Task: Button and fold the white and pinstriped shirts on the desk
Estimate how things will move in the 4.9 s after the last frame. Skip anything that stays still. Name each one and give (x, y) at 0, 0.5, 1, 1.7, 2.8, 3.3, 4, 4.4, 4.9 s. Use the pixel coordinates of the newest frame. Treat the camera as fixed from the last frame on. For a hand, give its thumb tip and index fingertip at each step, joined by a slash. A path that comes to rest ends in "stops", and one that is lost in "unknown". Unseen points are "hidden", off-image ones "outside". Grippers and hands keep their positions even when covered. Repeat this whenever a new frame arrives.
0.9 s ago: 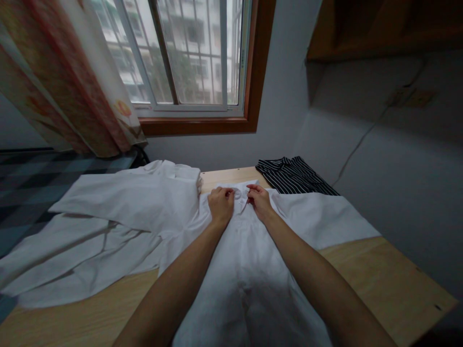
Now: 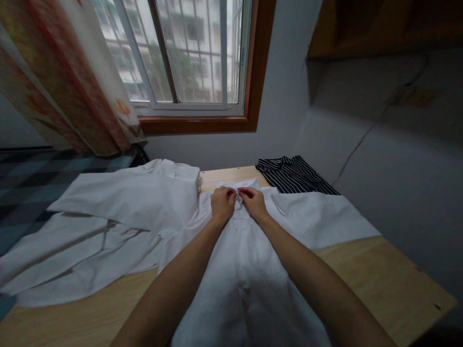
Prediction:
left hand: (234, 193)/(236, 194) (234, 193)/(236, 194) (232, 191)/(234, 193) (232, 191)/(234, 192) (238, 193)/(237, 190) (238, 194)/(240, 195) (230, 192)/(228, 183) (233, 192)/(235, 190) (237, 191)/(239, 193)
right hand: (240, 194)/(238, 189) (237, 193)/(238, 191) (242, 193)/(242, 189) (243, 191)/(247, 189) (243, 190)/(242, 191) (247, 186)/(243, 188) (248, 188)/(243, 188) (246, 192)/(239, 192) (245, 191)/(242, 190)

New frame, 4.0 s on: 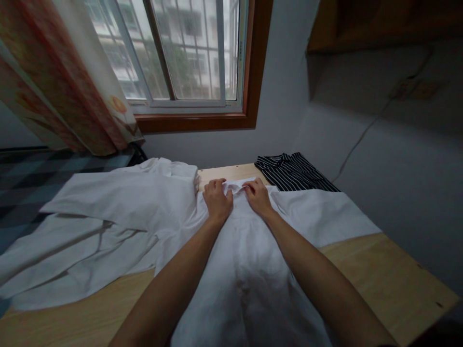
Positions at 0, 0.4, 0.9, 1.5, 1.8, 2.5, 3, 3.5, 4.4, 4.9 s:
left hand: (228, 190)/(226, 181) (232, 190)/(234, 188) (236, 189)/(238, 191) (236, 189)/(236, 191) (237, 189)/(237, 192) (237, 190)/(237, 191) (239, 190)/(238, 192) (238, 190)/(238, 191) (240, 192)/(241, 191) (238, 192)/(239, 194)
right hand: (247, 186)/(242, 186) (245, 190)/(238, 191) (243, 189)/(240, 188) (239, 192)/(238, 190) stops

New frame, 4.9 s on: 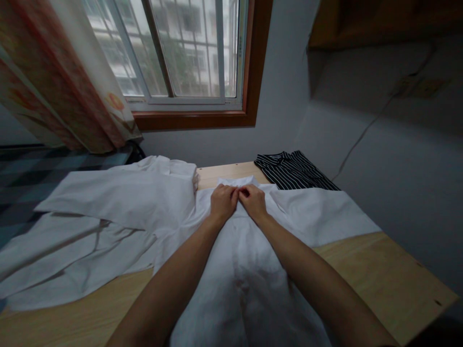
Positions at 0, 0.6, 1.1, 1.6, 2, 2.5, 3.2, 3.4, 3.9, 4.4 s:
white button-up shirt: (239, 246) (240, 246) (239, 245) (240, 246) (240, 245) (239, 245) (239, 243) (239, 244) (239, 246) (242, 257)
left hand: (238, 190)/(239, 193) (234, 188)/(236, 192) (235, 188)/(237, 191) (235, 189)/(236, 191) (235, 189)/(237, 191) (234, 188)/(237, 191) (230, 186)/(231, 184) (239, 195)/(239, 191) (235, 197)/(234, 185) (230, 208)/(231, 205)
right hand: (239, 191)/(238, 193) (238, 191)/(237, 192) (239, 190)/(238, 192) (239, 190)/(237, 192) (240, 191)/(238, 193) (240, 188)/(238, 191) (247, 187)/(244, 184) (243, 192)/(241, 185) (248, 200)/(245, 191) (253, 198)/(251, 196)

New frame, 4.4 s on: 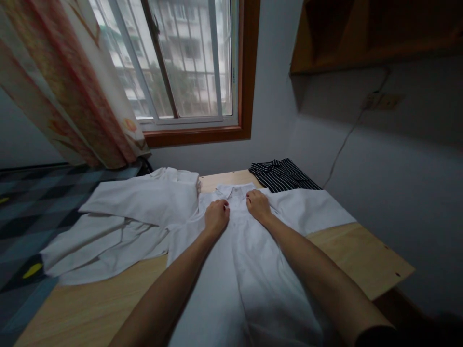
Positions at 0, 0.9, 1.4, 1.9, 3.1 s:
left hand: (228, 208)/(228, 206) (233, 218)/(228, 218) (234, 220)/(231, 222) (233, 217)/(231, 219) (236, 202)/(234, 203)
right hand: (247, 199)/(246, 198) (237, 205)/(235, 201) (241, 201)/(241, 202) (238, 199)/(241, 199) (245, 200)/(242, 197)

